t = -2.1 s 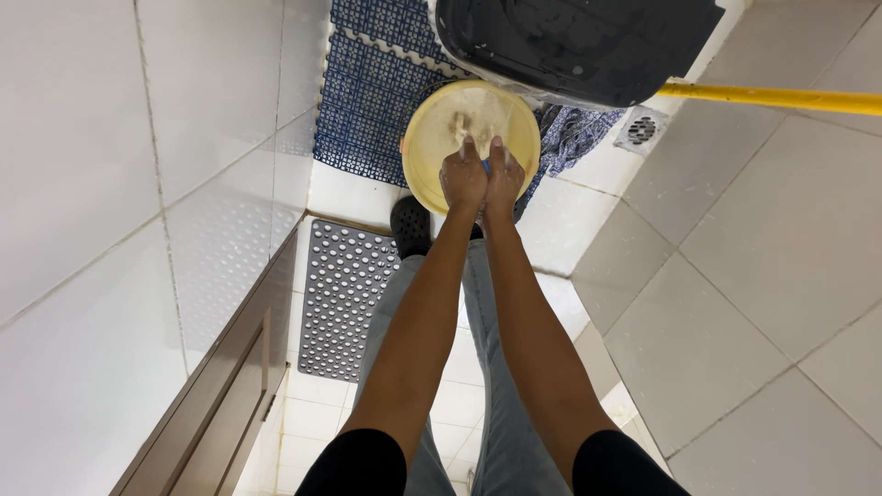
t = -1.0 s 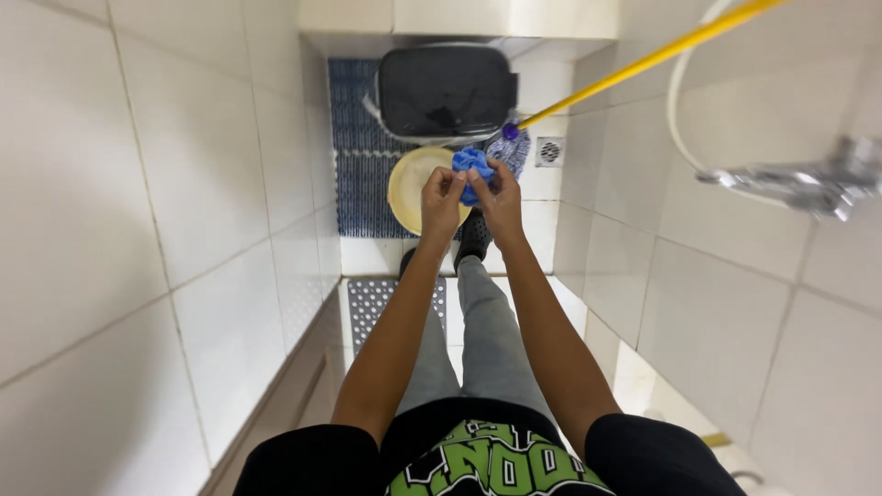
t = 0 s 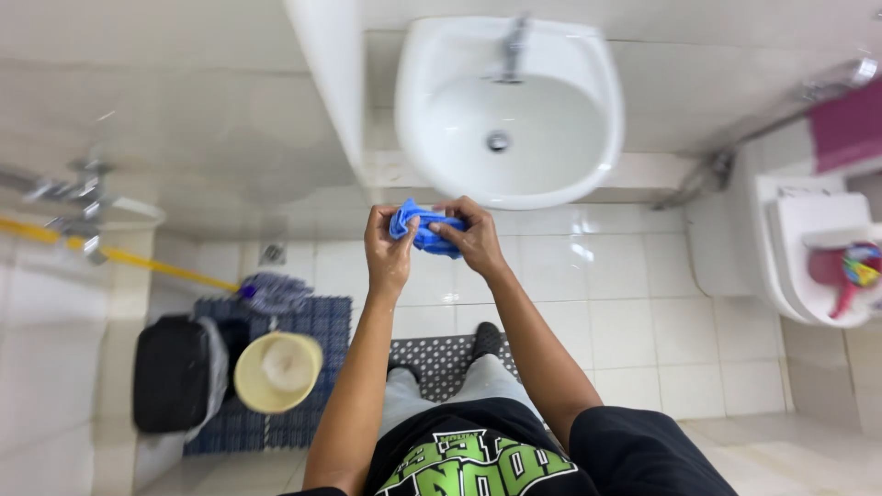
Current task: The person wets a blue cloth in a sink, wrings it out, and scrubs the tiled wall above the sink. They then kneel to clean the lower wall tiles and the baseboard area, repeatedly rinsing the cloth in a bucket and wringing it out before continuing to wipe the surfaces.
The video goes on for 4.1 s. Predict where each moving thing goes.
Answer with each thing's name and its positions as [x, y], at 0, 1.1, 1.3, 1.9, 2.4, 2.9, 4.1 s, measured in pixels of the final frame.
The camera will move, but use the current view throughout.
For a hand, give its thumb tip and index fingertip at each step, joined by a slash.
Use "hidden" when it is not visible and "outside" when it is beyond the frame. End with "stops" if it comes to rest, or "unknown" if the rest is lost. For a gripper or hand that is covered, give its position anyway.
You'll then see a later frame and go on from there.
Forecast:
blue striped cloth: [429, 229] [642, 161] [727, 116] outside outside outside hidden
left hand: [417, 217]/[407, 214] [643, 112]/[630, 126] [711, 72]/[699, 70] outside outside unknown
right hand: [429, 229]/[434, 212] [675, 186]/[677, 190] [777, 135]/[764, 141] outside outside outside unknown

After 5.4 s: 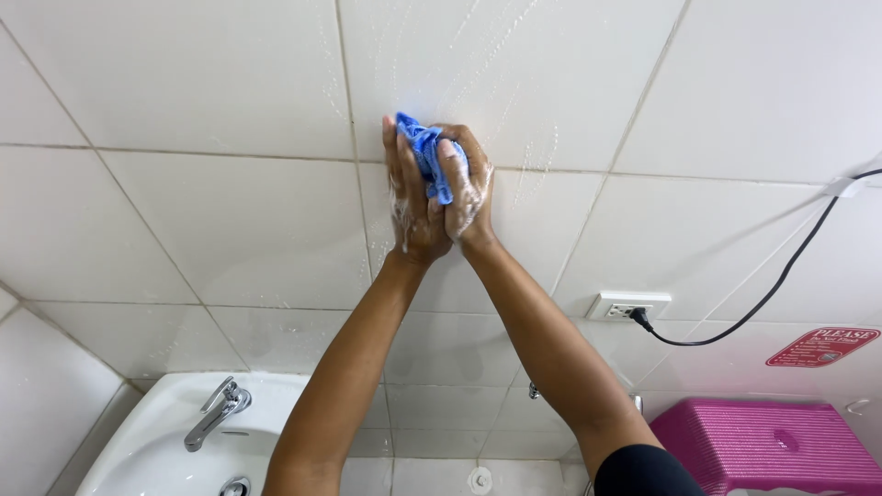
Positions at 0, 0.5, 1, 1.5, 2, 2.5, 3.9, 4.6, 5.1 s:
blue striped cloth: [430, 154] [556, 85] outside outside [539, 156] [433, 268] hidden [518, 259] [476, 306]
left hand: [443, 195]/[402, 133] [546, 122]/[532, 57] [522, 165]/[499, 93] [484, 178]/[440, 121] [433, 223]/[390, 182] [390, 279]/[357, 253] [384, 247]/[352, 215] [454, 361]/[453, 326] [401, 351]/[416, 343]
right hand: [448, 147]/[437, 135] [524, 141]/[541, 91] outside outside [520, 174]/[516, 163] [428, 273]/[428, 263] unknown

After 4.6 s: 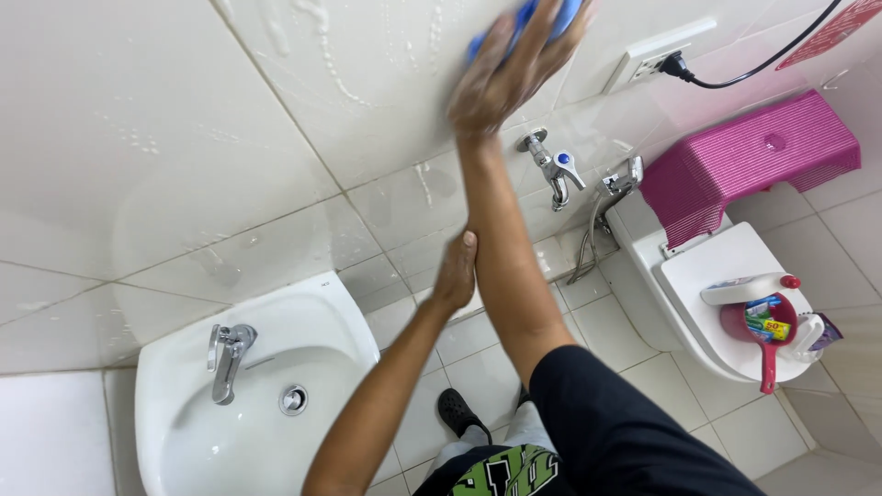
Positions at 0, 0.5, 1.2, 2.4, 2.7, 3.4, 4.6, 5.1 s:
blue striped cloth: [524, 28] [459, 121] [424, 187] [500, 163] [517, 157] [447, 218] [449, 265] [494, 205]
left hand: [453, 204]/[434, 158] [377, 209]/[388, 190] [418, 314]/[393, 286] [456, 222]/[439, 214] [457, 218]/[438, 205] [475, 257]/[448, 233] [451, 283]/[435, 270] [493, 211]/[487, 202]
right hand: [511, 24]/outside [432, 137]/[459, 110] [420, 188]/[413, 197] [505, 162]/[510, 148] [494, 175]/[504, 152] [455, 217]/[448, 211] [440, 261]/[445, 262] [504, 273]/[507, 247]

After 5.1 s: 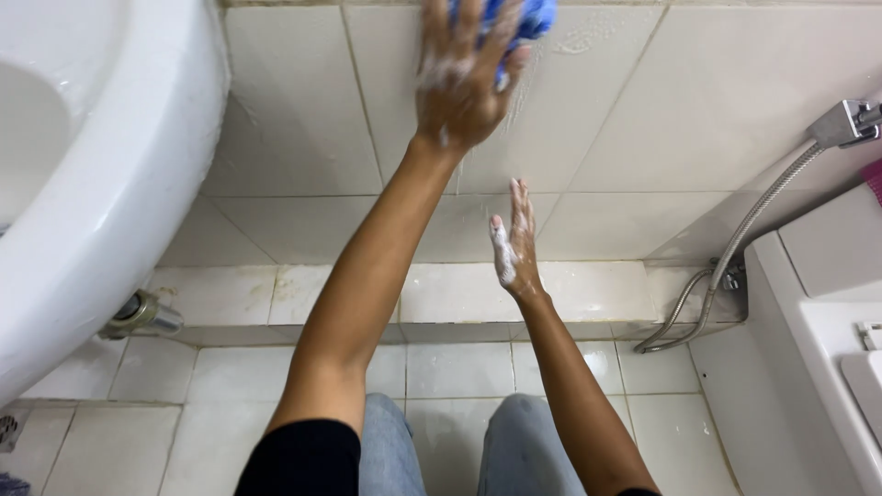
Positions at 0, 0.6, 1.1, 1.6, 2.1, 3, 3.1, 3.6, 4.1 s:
blue striped cloth: [513, 21] [535, 111] [541, 62] [558, 42] [408, 173] [370, 278] [338, 257] [439, 223] [477, 166]
left hand: [506, 45]/outside [479, 150]/[469, 95] [426, 138]/[403, 93] [418, 135]/[400, 95] [353, 226]/[327, 203] [333, 272]/[305, 256] [333, 270]/[306, 255] [334, 264]/[310, 249] [359, 264]/[341, 250]
right hand: [492, 217]/[512, 180] [481, 120]/[539, 86] [502, 56]/[508, 61] [529, 78]/[549, 47] [359, 195]/[371, 192] [386, 276]/[366, 252] [353, 267]/[335, 242] [431, 237]/[412, 236] [468, 173]/[464, 159]

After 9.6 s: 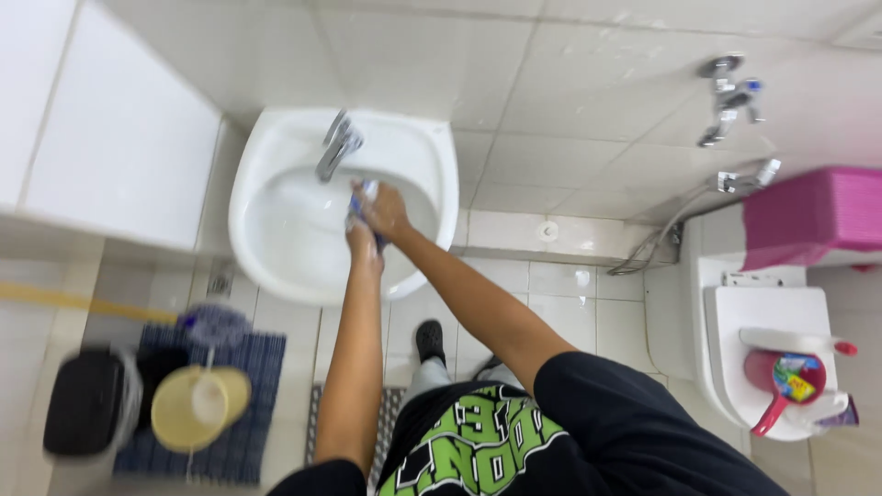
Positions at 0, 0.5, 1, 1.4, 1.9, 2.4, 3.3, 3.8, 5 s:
blue striped cloth: [361, 211] [530, 126] [707, 38] [704, 49] [698, 49] [678, 34] [673, 11] [695, 17] [681, 40]
left hand: [355, 202]/[369, 199] [508, 93]/[503, 98] [714, 13]/[684, 24] [709, 25]/[685, 39] [692, 48]/[673, 66] [662, 28]/[649, 39] [655, 13]/outside [679, 17]/outside [681, 29]/[672, 37]
right hand: [356, 180]/[370, 193] [548, 107]/[576, 104] [742, 19]/[716, 25] [741, 20]/[706, 29] [738, 19]/[733, 32] [712, 17]/[714, 29] [689, 18]/[697, 10] [698, 33]/[708, 15] [733, 2]/[717, 23]

